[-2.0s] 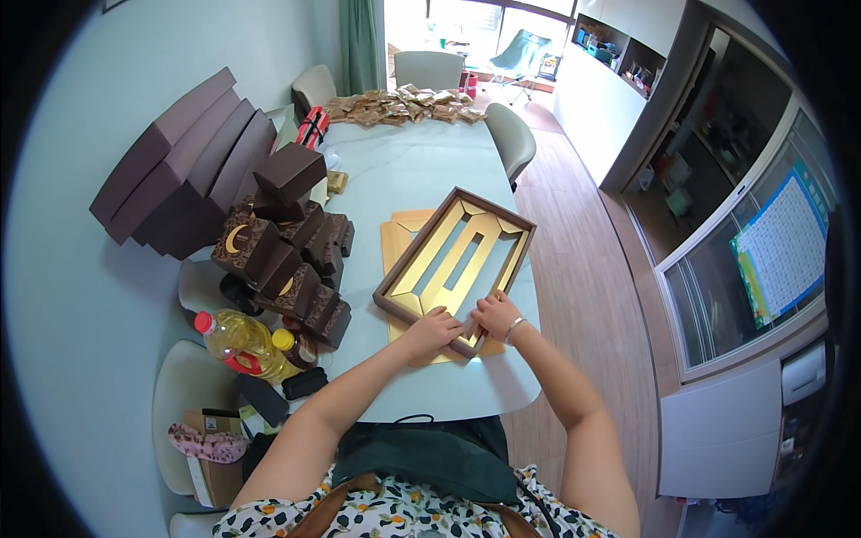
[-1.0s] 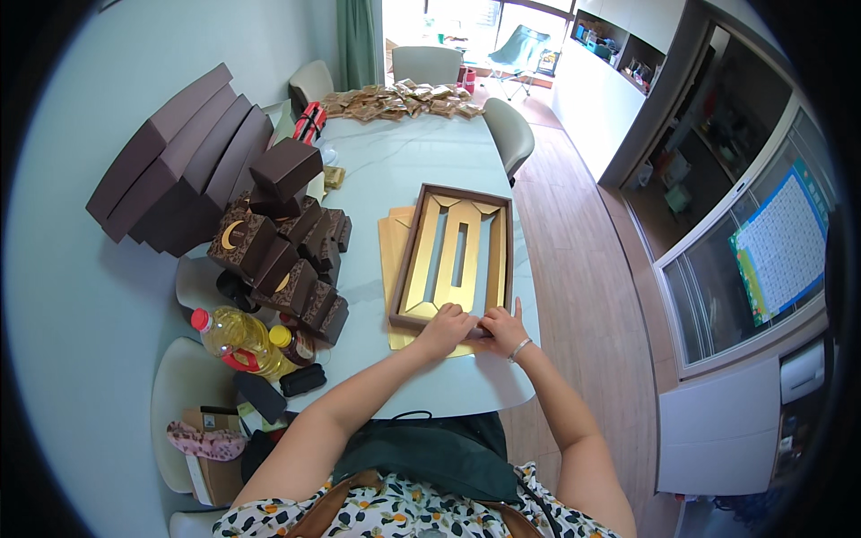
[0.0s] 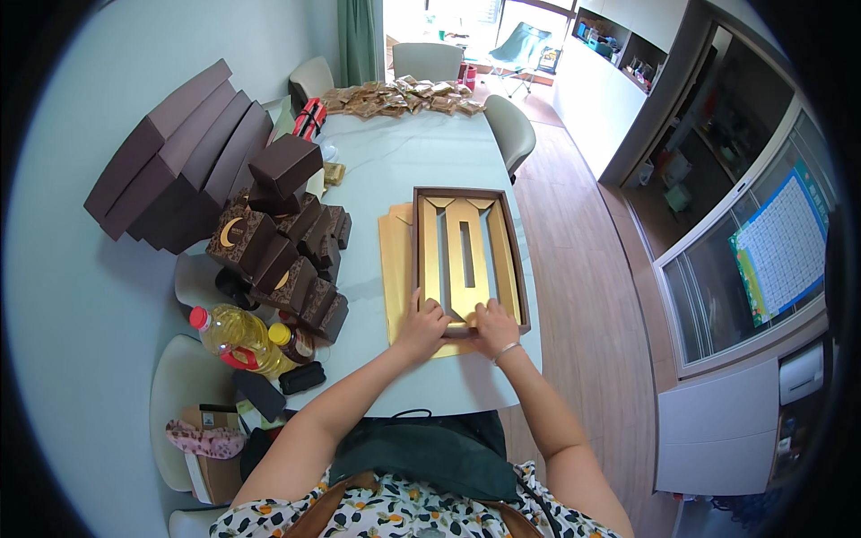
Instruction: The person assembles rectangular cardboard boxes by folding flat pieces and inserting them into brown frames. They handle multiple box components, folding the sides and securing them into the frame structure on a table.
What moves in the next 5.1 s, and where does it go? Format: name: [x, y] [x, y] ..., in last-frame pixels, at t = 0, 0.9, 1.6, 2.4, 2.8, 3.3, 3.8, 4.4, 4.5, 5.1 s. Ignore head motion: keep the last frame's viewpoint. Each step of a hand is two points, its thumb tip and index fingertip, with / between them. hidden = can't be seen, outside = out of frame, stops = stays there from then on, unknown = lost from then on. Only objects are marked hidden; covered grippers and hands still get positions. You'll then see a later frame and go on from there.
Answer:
left hand: [447, 341]/[446, 323] [430, 328]/[458, 298] [453, 320]/[461, 306] [446, 332]/[443, 316] [449, 337]/[441, 322] [451, 348]/[457, 320] [448, 335]/[452, 325] [453, 333]/[455, 319] [446, 329]/[445, 312] [451, 325]/[446, 309]
right hand: [475, 335]/[476, 315] [463, 338]/[468, 321] [464, 329]/[477, 318] [483, 328]/[479, 317] [476, 325]/[470, 315] [478, 321]/[472, 317] [456, 342]/[463, 323] [474, 339]/[474, 327] [485, 335]/[484, 327] [477, 324]/[489, 302]

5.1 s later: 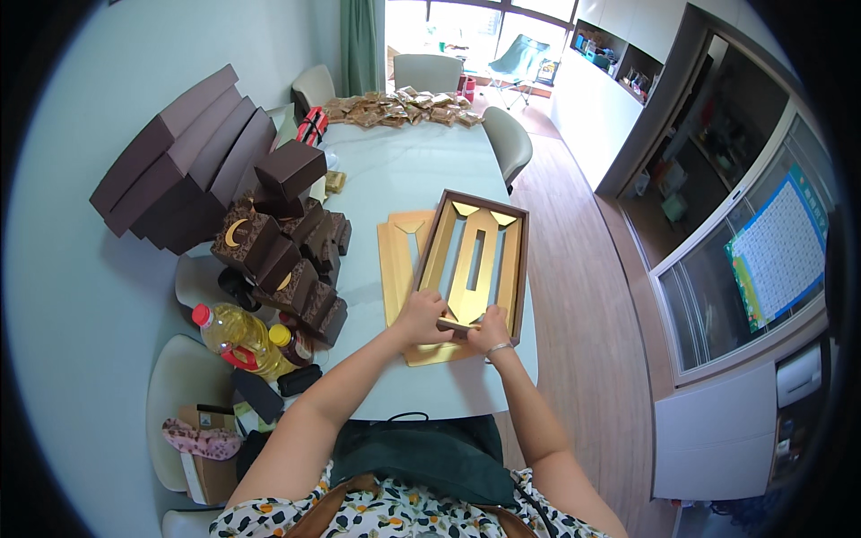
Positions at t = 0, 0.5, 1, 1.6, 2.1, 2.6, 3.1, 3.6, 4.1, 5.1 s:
brown box frame with gold insert: [474, 264] [473, 262] [476, 261] [474, 266] [474, 263] [477, 269] [475, 273] [475, 271] [476, 270] [468, 232]
left hand: [448, 330]/[442, 314] [467, 300]/[458, 281] [469, 310]/[460, 283] [467, 315]/[463, 288] [476, 314]/[467, 301] [471, 319]/[467, 305] [474, 323]/[467, 303] [472, 324]/[466, 305] [478, 319]/[467, 301] [423, 271]/[414, 265]
right hand: [473, 329]/[485, 308] [466, 293]/[491, 284] [476, 300]/[479, 289] [464, 291]/[474, 290] [465, 276]/[480, 284] [475, 254]/[485, 257] [477, 229]/[490, 230] [480, 223]/[488, 227] [517, 283]/[533, 273] [525, 282]/[522, 280]

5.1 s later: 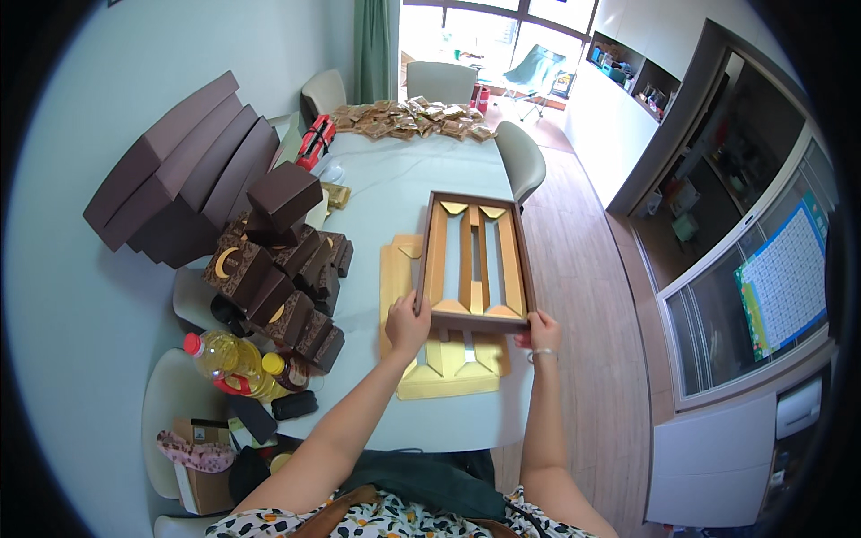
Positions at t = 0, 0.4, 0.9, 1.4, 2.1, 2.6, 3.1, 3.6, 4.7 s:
brown box frame with gold insert: [475, 260] [471, 181] stops
stack of flat gold cardboard sheets: [444, 343] [444, 343] [444, 343] [440, 319] [448, 346] [437, 337] [431, 333] [451, 334] [414, 353]
gold slotted cardboard insert: hidden [441, 314] [441, 314] [441, 313] [446, 347] [434, 337] [426, 333] [449, 334] [420, 351]
left hand: [426, 299]/[417, 292] [437, 212]/[421, 200] [462, 263]/[452, 235] [422, 349]/[396, 321] [395, 356]/[380, 337] [404, 364]/[388, 340] [411, 368]/[395, 345] [421, 373]/[410, 349] [137, 197]/[124, 189]
right hand: [531, 314]/[528, 311] [520, 218]/[517, 220] [491, 250]/[513, 238] [485, 318]/[502, 303] [497, 362]/[510, 356] [487, 357]/[497, 349] [476, 353]/[489, 343] [492, 360]/[495, 354] [164, 177]/[167, 147]

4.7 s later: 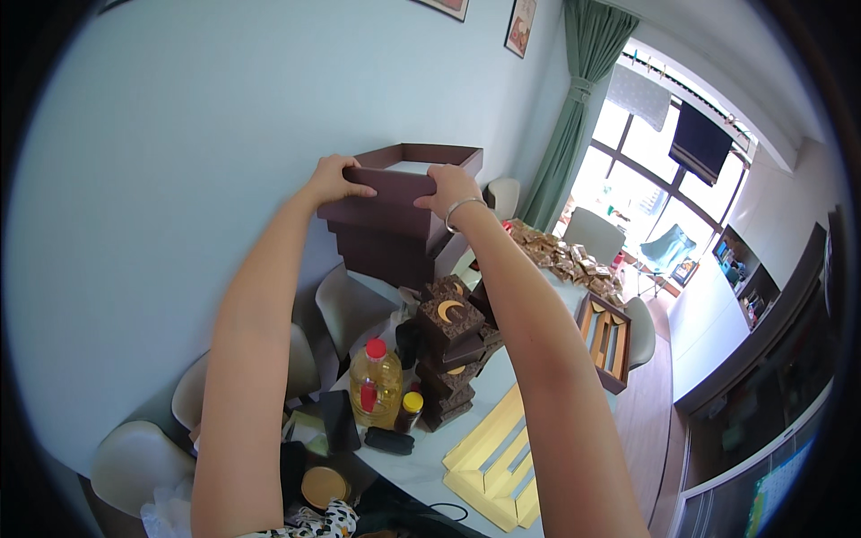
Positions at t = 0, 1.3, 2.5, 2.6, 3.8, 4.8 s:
empty brown box frame: [410, 171] [569, 461] [586, 464] [582, 461] [544, 461] [561, 436]
stack of flat gold cardboard sheets: [500, 460] [500, 460] [613, 361] [622, 352] [564, 388] [546, 317]
gold slotted cardboard insert: [503, 460] [503, 460] [613, 361] [622, 352] [563, 385] [546, 316]
left hand: [371, 193]/[357, 175] [512, 477]/[514, 457] [581, 356]/[577, 344] [589, 347]/[584, 335] [504, 420]/[489, 396] [510, 457]/[524, 435]
right hand: [418, 202]/[431, 181] [555, 535]/[565, 527] [583, 529]/[595, 516] [583, 528]/[594, 515] [584, 423]/[589, 415] [577, 327]/[583, 316]

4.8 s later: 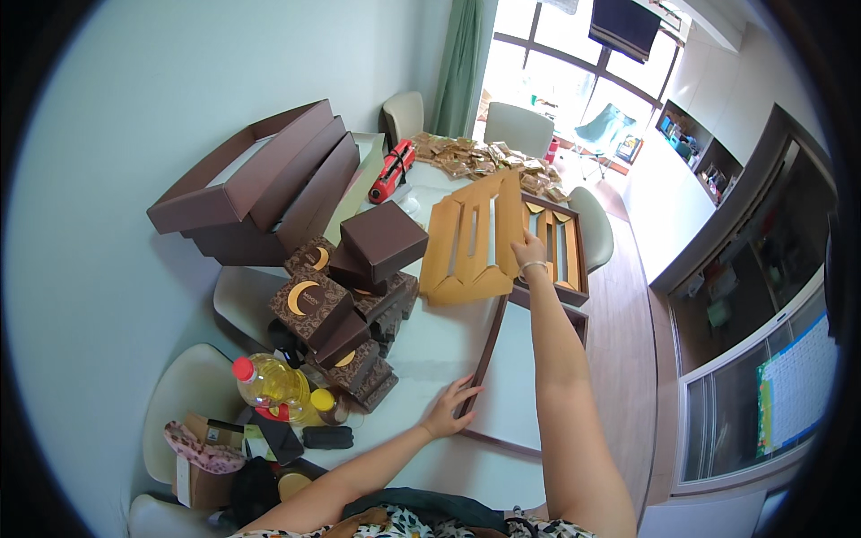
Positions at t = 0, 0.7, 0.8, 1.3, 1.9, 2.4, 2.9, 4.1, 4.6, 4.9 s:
empty brown box frame: [525, 377] [535, 403] [540, 411] [537, 419] [537, 419] [520, 413] [527, 423] stops
stack of flat gold cardboard sheets: [472, 239] [473, 260] stops
gold slotted cardboard insert: [475, 237] [544, 280] [547, 305] [508, 350] [512, 346] [536, 341] [528, 347] [529, 359] [519, 341] [513, 345]
left hand: [472, 414]/[480, 387] [482, 432]/[494, 413] [489, 447]/[501, 428] [451, 402]/[455, 392] [451, 378]/[455, 370] [480, 389]/[484, 375] [487, 401]/[490, 385] [489, 367]/[498, 366] [478, 368]/[484, 357] [499, 381]/[493, 370]
right hand: [515, 241]/[520, 226] [597, 312]/[593, 299] [599, 341]/[595, 327] [555, 385]/[556, 375] [565, 407]/[562, 406] [577, 410]/[575, 406] [553, 406]/[564, 397] [481, 394]/[493, 369] [492, 416]/[524, 379] [495, 409]/[512, 383]

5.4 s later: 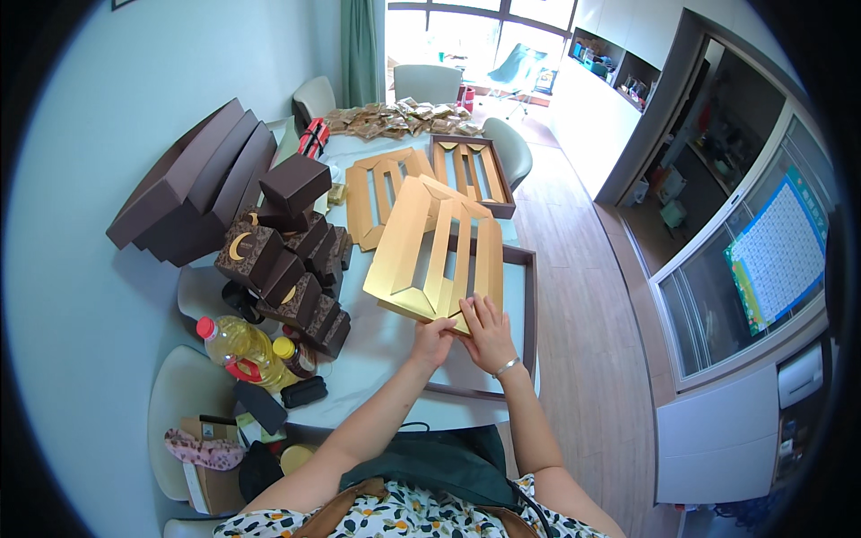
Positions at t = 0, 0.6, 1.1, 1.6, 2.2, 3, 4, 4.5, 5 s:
gold slotted cardboard insert: [441, 252] [488, 262] [496, 273] [500, 285] [500, 290] [492, 295] [489, 268] [545, 249] [517, 275]
left hand: [453, 322]/[450, 296] [414, 318]/[426, 279] [415, 264]/[384, 228] [447, 268]/[414, 236] [443, 271]/[407, 235] [443, 280]/[438, 247] [508, 260]/[511, 222] [495, 231]/[476, 209] [475, 252]/[462, 242]
right hand: [463, 336]/[464, 302] [473, 286]/[496, 246] [472, 246]/[476, 210] [455, 277]/[459, 214] [450, 280]/[451, 239] [496, 287]/[510, 239] [559, 266]/[575, 236] [547, 210]/[605, 149] [483, 236]/[531, 188]

